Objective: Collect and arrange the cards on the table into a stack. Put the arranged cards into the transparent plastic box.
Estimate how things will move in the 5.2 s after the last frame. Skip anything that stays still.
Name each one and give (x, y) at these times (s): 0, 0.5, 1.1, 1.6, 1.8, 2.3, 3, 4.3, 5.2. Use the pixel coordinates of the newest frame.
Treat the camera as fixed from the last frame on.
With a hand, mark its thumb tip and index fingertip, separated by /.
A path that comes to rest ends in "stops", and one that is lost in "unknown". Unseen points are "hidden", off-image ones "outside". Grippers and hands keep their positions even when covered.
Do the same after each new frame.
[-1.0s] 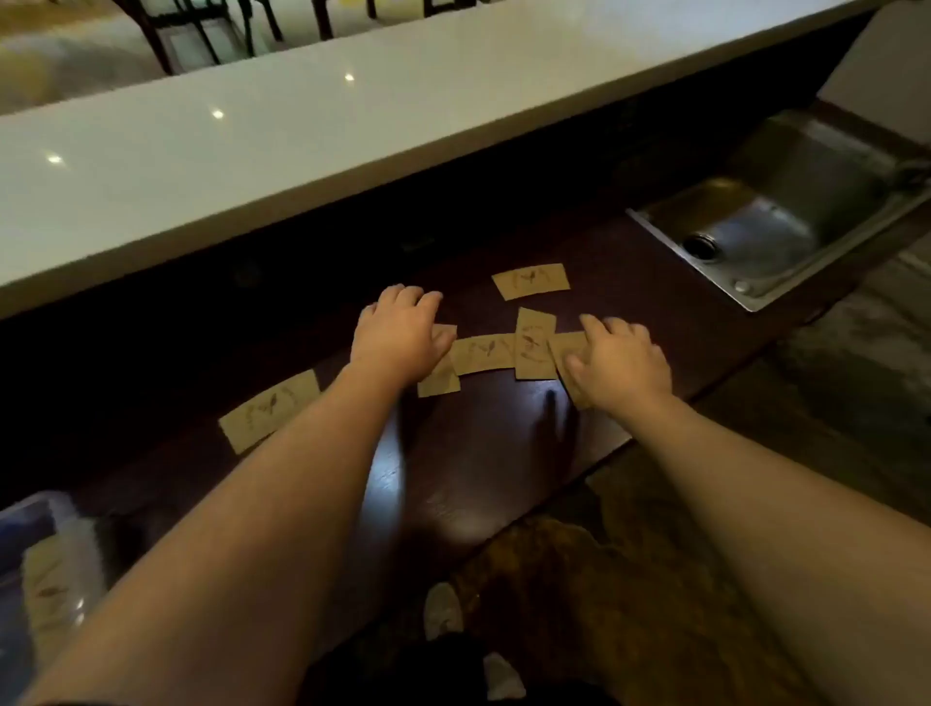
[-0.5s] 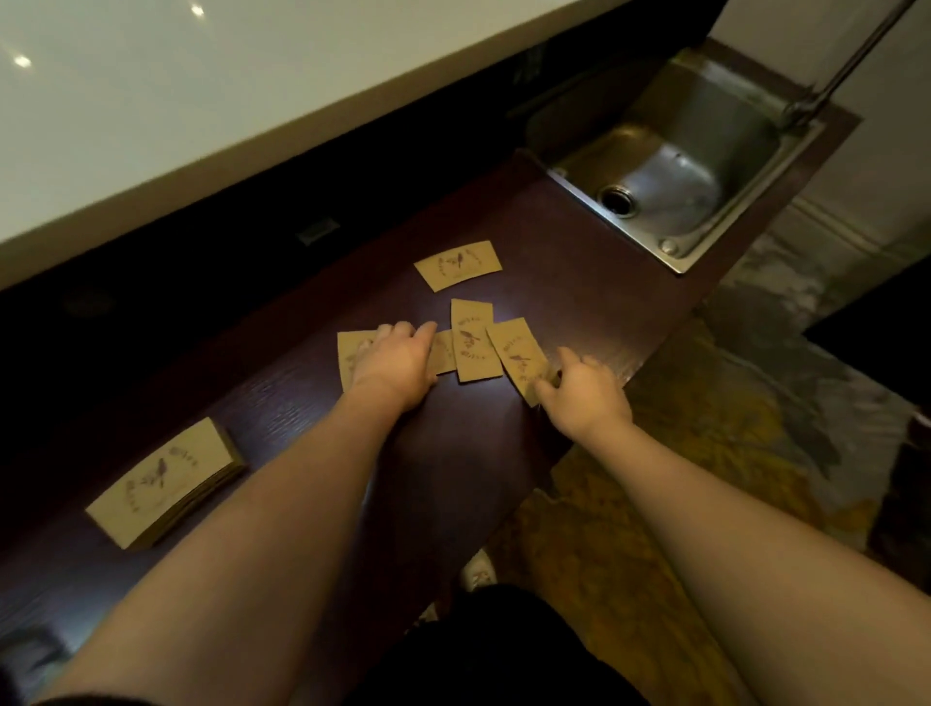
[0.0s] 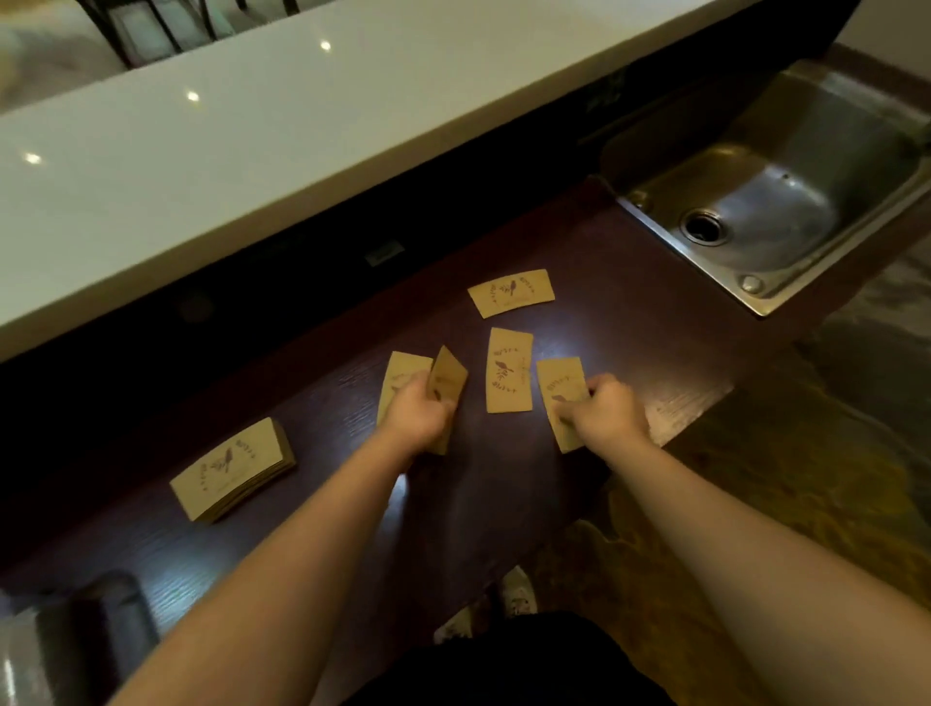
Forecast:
brown printed card: (445, 396) (421, 478) hidden hidden hidden hidden hidden hidden hidden
brown printed card: (564, 402) (460, 438) (367, 484) (333, 480) (362, 458) hidden hidden hidden hidden
brown printed card: (403, 386) (403, 386) (405, 394) (399, 384) (396, 423) (409, 453) (394, 453) hidden hidden
brown printed card: (509, 370) (509, 370) (509, 370) (509, 370) (509, 370) (507, 371) (414, 410) (381, 471) hidden
brown printed card: (511, 293) (511, 293) (511, 293) (511, 293) (511, 293) (511, 293) (511, 293) (401, 415) (244, 487)
left hand: (450, 403)/(445, 387) (411, 430)/(452, 427) (355, 477)/(373, 464) (280, 446)/(336, 442) (326, 412)/(386, 410) (397, 440)/(406, 435) (361, 413)/(401, 406) (333, 430)/(386, 422) (211, 513)/(178, 509)
right hand: (559, 400)/(578, 397) (476, 431)/(472, 427) (388, 413)/(434, 345) (416, 352)/(411, 342) (399, 378)/(389, 363) (497, 355)/(529, 339) (420, 397)/(418, 389) (392, 378)/(377, 358) (267, 471)/(267, 449)

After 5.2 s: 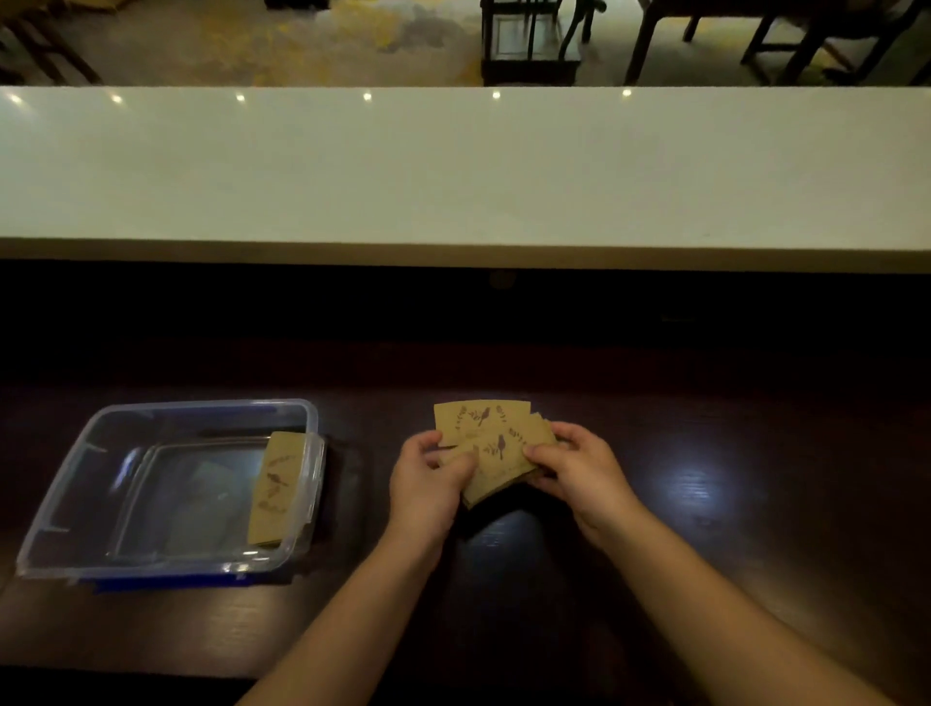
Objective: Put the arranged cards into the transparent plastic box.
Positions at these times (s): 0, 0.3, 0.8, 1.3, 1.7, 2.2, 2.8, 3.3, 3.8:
stack of brown cards: (480, 422) (481, 417) (488, 429) (493, 461) (493, 479) (500, 482) (451, 514) (234, 494) (217, 489)
left hand: (471, 455)/(442, 433) (448, 407)/(424, 384) (473, 420)/(437, 392) (471, 486)/(454, 415) (479, 514)/(463, 449) (484, 519)/(465, 450) (447, 571)/(426, 539) (202, 503)/(225, 473) (203, 488)/(211, 472)
right hand: (526, 451)/(530, 431) (498, 416)/(514, 408) (492, 429)/(505, 416) (497, 490)/(513, 430) (507, 516)/(522, 443) (528, 509)/(535, 424) (456, 529)/(454, 483) (226, 508)/(248, 431) (288, 481)/(331, 442)

